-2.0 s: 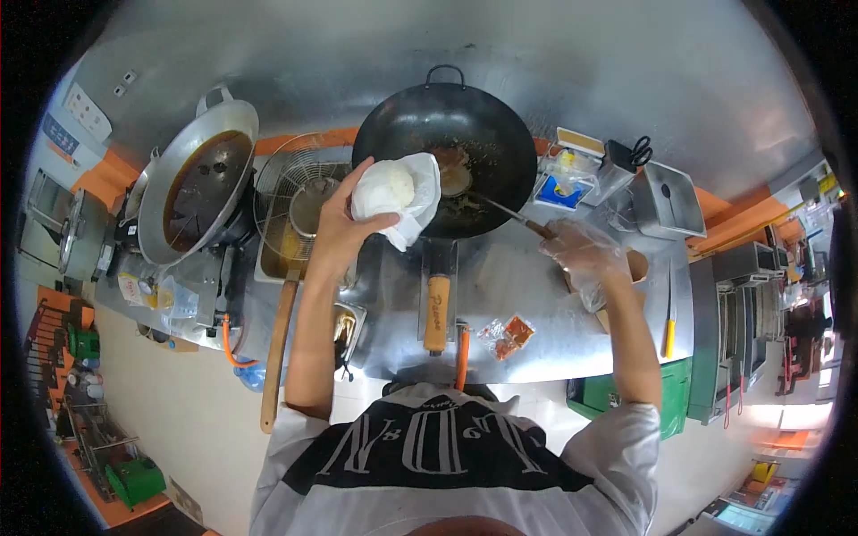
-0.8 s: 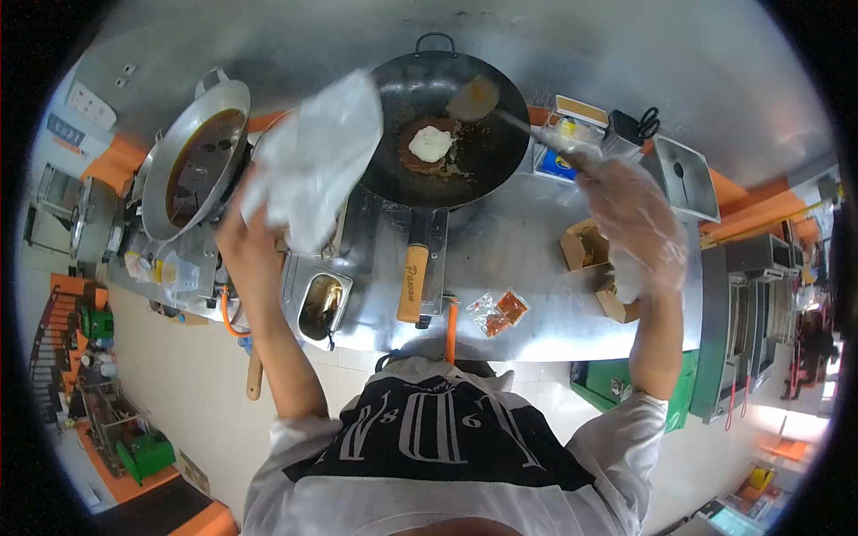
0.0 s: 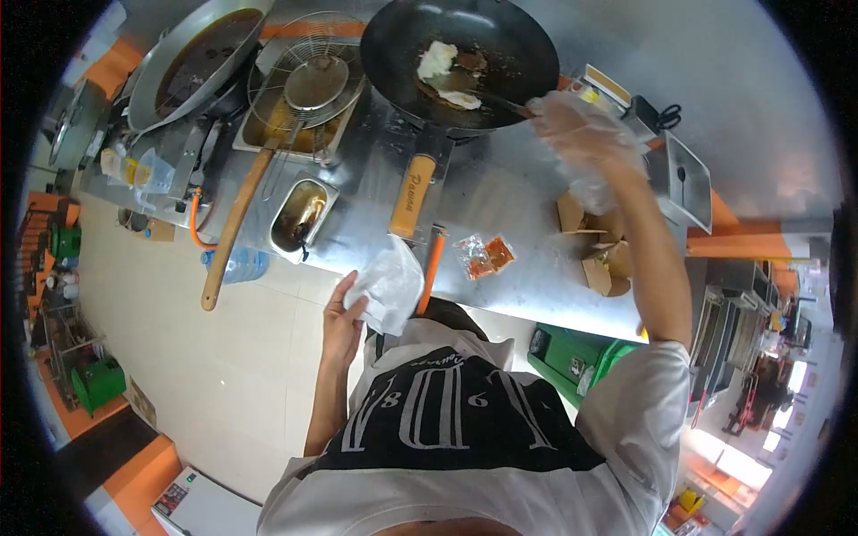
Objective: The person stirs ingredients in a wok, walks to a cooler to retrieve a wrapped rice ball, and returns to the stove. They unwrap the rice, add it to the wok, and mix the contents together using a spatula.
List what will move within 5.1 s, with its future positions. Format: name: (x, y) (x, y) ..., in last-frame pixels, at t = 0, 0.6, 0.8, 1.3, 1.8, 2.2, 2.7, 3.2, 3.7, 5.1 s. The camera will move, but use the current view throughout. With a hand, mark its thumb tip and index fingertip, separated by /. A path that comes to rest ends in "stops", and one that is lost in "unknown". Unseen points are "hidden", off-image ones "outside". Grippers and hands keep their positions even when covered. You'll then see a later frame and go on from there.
white plastic bag: (389, 285) (536, 237) (546, 236) (542, 243) stops
long metal spatula: (499, 99) (529, 113) (547, 86) (508, 65) (549, 53) (557, 89) (515, 162) (511, 153) stops
left hand: (365, 296)/(357, 270) (516, 243)/(528, 232) (539, 271)/(564, 245) (406, 251)/(408, 260) (401, 243)/(409, 257) (412, 249)/(414, 257) (396, 243)/(389, 254) (397, 250)/(390, 254) (401, 250)/(393, 253) (390, 249)/(392, 252)
right hand: (556, 125)/(548, 106) (574, 126)/(574, 109) (607, 134)/(605, 131) (560, 107)/(558, 98) (620, 85)/(616, 72) (550, 64)/(547, 57) (498, 165)/(509, 156) (490, 173)/(506, 155) (481, 166)/(504, 150) (485, 165)/(504, 150)

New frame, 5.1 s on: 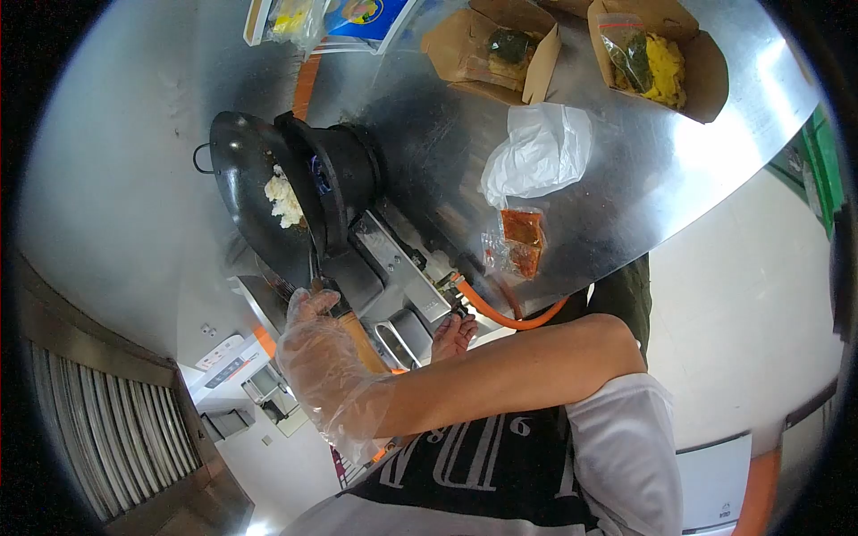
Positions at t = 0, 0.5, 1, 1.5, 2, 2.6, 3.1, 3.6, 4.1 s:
long metal spatula: (314, 267) (314, 265) (313, 266) (312, 266) (312, 266) (313, 268) (314, 267) (252, 269) (247, 285)
left hand: (453, 314)/(460, 312) (453, 315)/(460, 314) (455, 314)/(461, 315) (457, 312)/(461, 318) (454, 313)/(461, 310) (453, 315)/(461, 313) (455, 315)/(461, 313) (322, 362)/(350, 333) (347, 350)/(352, 324)
right hand: (308, 341)/(303, 294) (313, 345)/(311, 298) (304, 338)/(304, 293) (307, 347)/(306, 300) (312, 346)/(301, 300) (316, 347)/(319, 317) (316, 348)/(322, 331) (289, 313)/(300, 303) (237, 289)/(237, 273)

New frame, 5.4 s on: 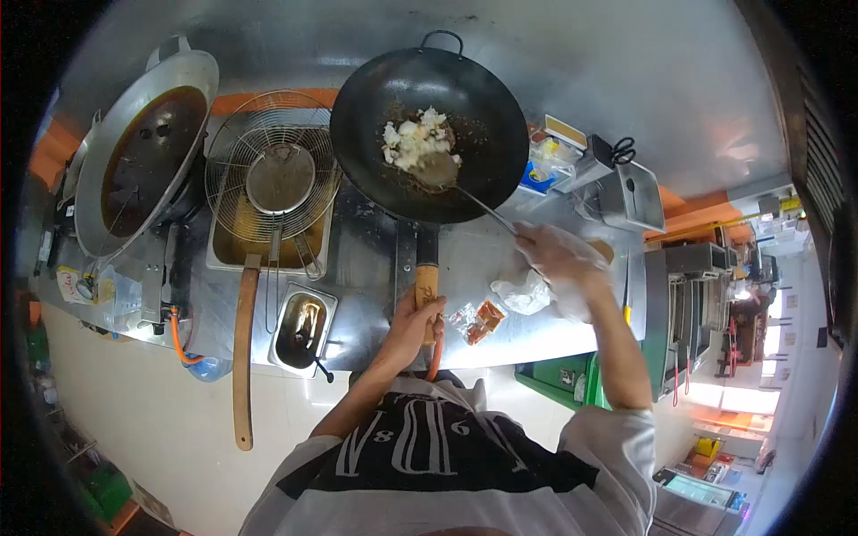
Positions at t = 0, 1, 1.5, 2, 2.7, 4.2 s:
portion of cooked rice: (417, 141) (413, 129) (407, 140) (411, 155) (416, 162) (413, 146)
long metal spatula: (485, 209) (513, 133) (492, 118) (488, 169) (496, 203) (510, 174)
left hand: (442, 298)/(436, 293) (402, 289)/(398, 278) (396, 286)/(389, 283) (397, 285)/(390, 281) (419, 286)/(414, 285) (449, 294)/(441, 293)
right hand: (541, 246)/(519, 234) (577, 167)/(571, 153) (551, 143)/(551, 139) (531, 199)/(523, 186) (568, 239)/(549, 225) (556, 202)/(537, 186)

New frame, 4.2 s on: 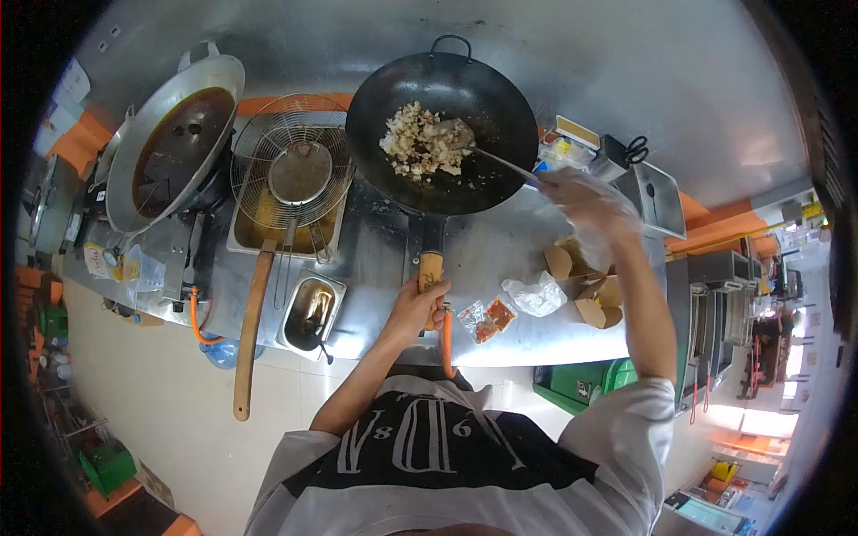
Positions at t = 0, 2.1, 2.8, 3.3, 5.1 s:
long metal spatula: (507, 163) (481, 196) (491, 121) (485, 169) (502, 171)
left hand: (447, 281)/(441, 280) (451, 287)/(444, 278) (431, 280)/(423, 274) (431, 278)/(422, 276) (416, 273)/(414, 267)
right hand: (554, 191)/(534, 175) (523, 218)/(515, 209) (540, 144)/(535, 125) (524, 201)/(521, 189) (565, 192)/(569, 180)

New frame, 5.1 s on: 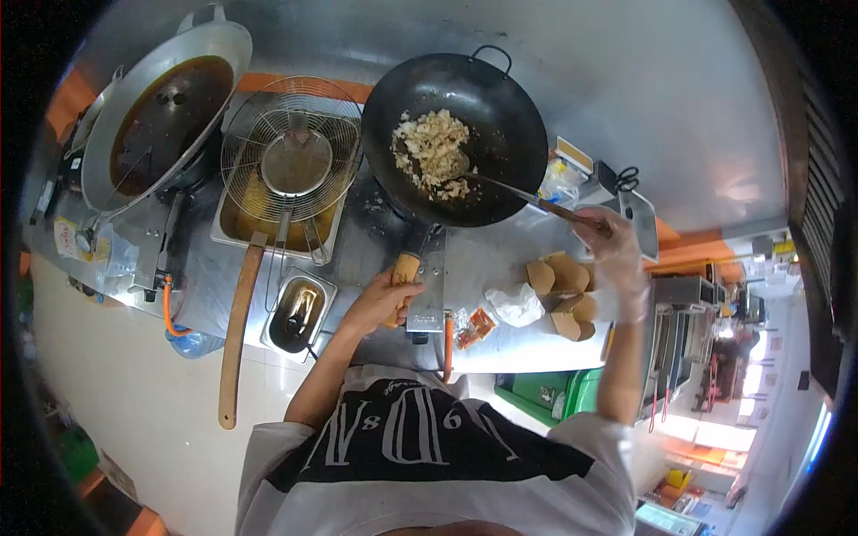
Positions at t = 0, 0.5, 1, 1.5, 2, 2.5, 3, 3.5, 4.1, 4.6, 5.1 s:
portion of cooked rice: (432, 150) (448, 152) (459, 157) (473, 155) (455, 154) (440, 149) (424, 140) (427, 152) (430, 143) (430, 143) (420, 139)
long metal spatula: (520, 194) (502, 145) (503, 229) (516, 208) (524, 214) (520, 178) (506, 131) (494, 188) (489, 196) (522, 214) (538, 157)
black wok with wooden handle: (454, 139) (463, 141) (465, 141) (471, 146) (469, 145) (461, 143) (457, 139) stops
left hand: (421, 283)/(416, 276) (430, 289)/(426, 281) (428, 287)/(423, 280) (432, 288)/(425, 283) (421, 285)/(412, 282) (415, 286)/(407, 275) (402, 279)/(391, 256) (408, 280)/(397, 263) (410, 283)/(401, 264) (408, 281)/(400, 269) (405, 280)/(393, 268)
right hand: (579, 224)/(581, 212) (563, 135)/(549, 151) (559, 262)/(541, 276) (566, 218)/(547, 242) (558, 238)/(554, 229) (570, 213)/(568, 200) (568, 158)/(564, 148) (534, 218)/(528, 204) (533, 254)/(520, 231) (562, 235)/(552, 219) (584, 174)/(577, 164)

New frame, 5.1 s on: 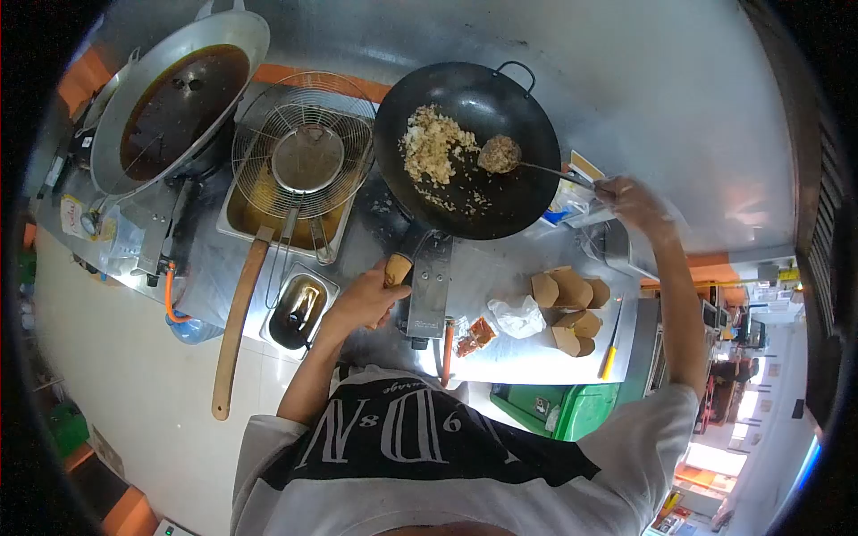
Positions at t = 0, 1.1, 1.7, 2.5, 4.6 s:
portion of cooked rice: (433, 145) (427, 154) (441, 159) (462, 166) (446, 159)
long metal spatula: (551, 172) (499, 187) (510, 219) (543, 217) (505, 197)
black wok with wooden handle: (466, 150) (464, 150) (472, 152) (484, 155) (475, 152)
right hand: (596, 192)/(590, 181) (539, 224)/(530, 207) (539, 242)/(530, 226) (586, 251)/(574, 234) (542, 229)/(528, 208)

